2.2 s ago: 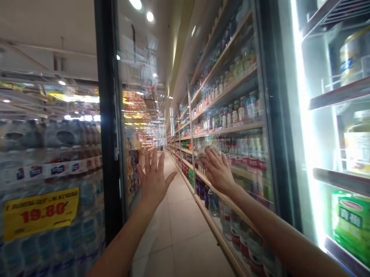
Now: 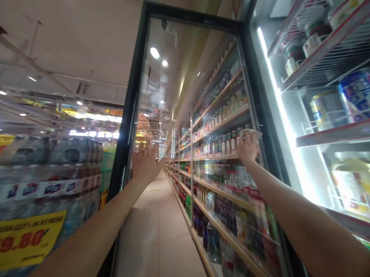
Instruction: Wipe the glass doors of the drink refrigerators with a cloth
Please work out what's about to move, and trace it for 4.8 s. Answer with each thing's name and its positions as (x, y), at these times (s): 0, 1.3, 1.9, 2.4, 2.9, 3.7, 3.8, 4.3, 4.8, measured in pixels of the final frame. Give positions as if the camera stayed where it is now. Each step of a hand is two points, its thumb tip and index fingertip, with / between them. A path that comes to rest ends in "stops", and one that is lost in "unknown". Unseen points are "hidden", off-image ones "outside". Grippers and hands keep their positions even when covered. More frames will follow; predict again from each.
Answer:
grey-white cleaning cloth: (249, 137) (153, 151) (166, 127) (165, 123) (174, 127) (190, 134) (216, 151) (192, 146) (158, 133)
left hand: (164, 157)/(156, 144) (151, 145)/(149, 137) (178, 131)/(176, 123) (178, 130)/(173, 119) (183, 134)/(180, 122) (199, 137)/(196, 126) (214, 153)/(218, 143) (191, 150)/(194, 141) (167, 140)/(167, 128)
right hand: (240, 139)/(244, 132) (169, 160)/(162, 151) (224, 153)/(222, 144) (226, 157)/(223, 149) (227, 160)/(224, 150) (241, 160)/(240, 149) (238, 162)/(237, 150) (231, 161)/(229, 150) (230, 160)/(228, 149)

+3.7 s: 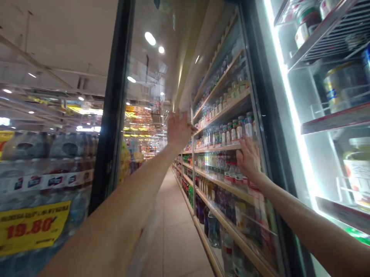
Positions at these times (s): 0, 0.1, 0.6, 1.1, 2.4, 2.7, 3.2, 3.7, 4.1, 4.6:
grey-white cleaning cloth: (182, 124) (210, 142) (184, 137) (146, 124) hidden (232, 136) (251, 144) (233, 153) (224, 152) (212, 170)
left hand: (191, 128)/(188, 115) (208, 144)/(212, 133) (183, 142)/(187, 131) (156, 131)/(156, 119) (181, 157)/(171, 138) (180, 157)/(171, 139) (184, 168)/(176, 149) (184, 182)/(178, 161) (180, 191)/(175, 172) (174, 199)/(167, 179)
right hand: (238, 151)/(237, 139) (235, 153)/(234, 141) (227, 153)/(225, 141) (225, 152)/(223, 140) unknown

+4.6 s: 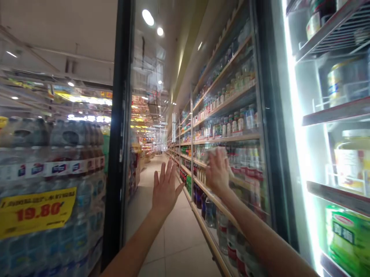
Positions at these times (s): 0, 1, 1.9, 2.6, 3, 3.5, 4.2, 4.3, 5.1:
grey-white cleaning cloth: (217, 157) (181, 155) (156, 155) (200, 183) (200, 184) (204, 172) (215, 211) (212, 179) (181, 180)
left hand: (182, 182)/(175, 165) (164, 212)/(166, 195) (168, 161)/(167, 149) (192, 186)/(200, 177) (189, 183)/(199, 174) (204, 185)/(214, 178) (212, 218)/(223, 212) (213, 198)/(222, 189) (184, 201)/(192, 193)
right hand: (212, 165)/(214, 153) (177, 163)/(172, 151) (215, 165)/(210, 153) (214, 166)/(211, 154) (215, 170)/(212, 157) (238, 185)/(235, 171) (235, 201)/(232, 186) (240, 203)/(237, 188) (223, 214)/(218, 200)

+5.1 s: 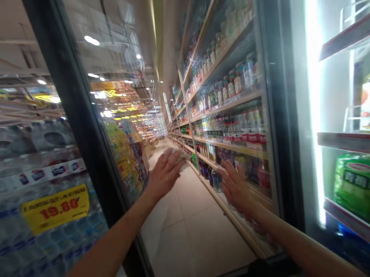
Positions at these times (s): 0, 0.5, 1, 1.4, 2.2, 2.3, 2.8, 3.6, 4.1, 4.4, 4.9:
grey-white cleaning cloth: (175, 160) (160, 186) (166, 206) (157, 185) (170, 151) (175, 152) (170, 165) (269, 150) (252, 125) (238, 151) (237, 149)
left hand: (182, 180)/(189, 171) (159, 195)/(167, 187) (158, 207)/(169, 200) (157, 193)/(165, 184) (175, 169)/(184, 159) (178, 169)/(186, 158) (173, 188)/(159, 168) (179, 196)/(165, 181) (180, 195)/(165, 180) (180, 196)/(166, 182) (181, 198)/(168, 183)
right hand: (224, 183)/(217, 172) (206, 193)/(197, 183) (204, 192)/(195, 181) (207, 191)/(197, 180) (217, 185)/(207, 172) (216, 184)/(206, 172) (167, 179)/(161, 170) (247, 159)/(246, 147) (252, 137)/(246, 126) (233, 164)/(229, 152) (219, 166)/(213, 153)

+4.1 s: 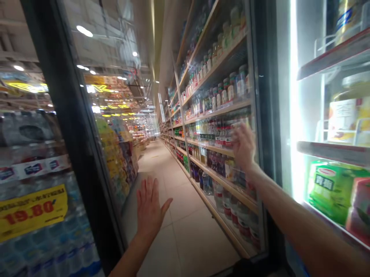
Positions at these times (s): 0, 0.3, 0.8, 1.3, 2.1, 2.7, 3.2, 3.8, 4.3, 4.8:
grey-white cleaning cloth: (242, 131) (228, 155) (228, 153) (228, 140) (247, 165) (197, 198) (223, 196) (213, 170) (226, 154) (250, 143)
left hand: (171, 197)/(156, 181) (170, 198)/(157, 182) (171, 200)/(159, 184) (172, 199)/(160, 185) (174, 206)/(166, 191) (175, 213)/(169, 198) (174, 221)/(172, 206) (168, 214)/(164, 199) (168, 195)/(159, 179) (168, 195)/(159, 180)
right hand: (241, 142)/(237, 132) (223, 166)/(221, 155) (210, 168)/(206, 156) (213, 158)/(212, 143) (232, 178)/(234, 164) (209, 207)/(196, 198) (223, 211)/(212, 200) (216, 182)/(210, 171) (223, 167)/(218, 157) (232, 154)/(232, 141)

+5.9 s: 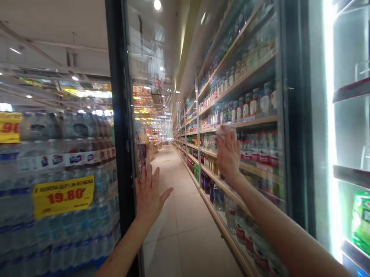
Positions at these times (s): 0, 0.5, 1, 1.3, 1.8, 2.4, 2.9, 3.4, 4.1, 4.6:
grey-white cleaning cloth: (226, 135) (223, 129) (184, 148) (193, 150) (199, 148) (150, 127) (191, 142) (196, 149) (153, 139) (164, 127)
left hand: (169, 185)/(157, 168) (169, 184)/(156, 167) (171, 180)/(162, 163) (203, 159)/(199, 143) (197, 154)/(200, 142) (170, 138)/(171, 126) (186, 145)/(192, 136) (192, 153)/(198, 145) (166, 149)/(148, 126) (170, 156)/(151, 132)
right hand: (213, 154)/(208, 142) (214, 148)/(209, 135) (188, 161)/(177, 150) (205, 167)/(206, 149) (221, 165)/(219, 151) (221, 165)/(217, 153) (220, 165)/(217, 155) (215, 170)/(212, 157) (153, 141)/(148, 127) (163, 143)/(156, 132)

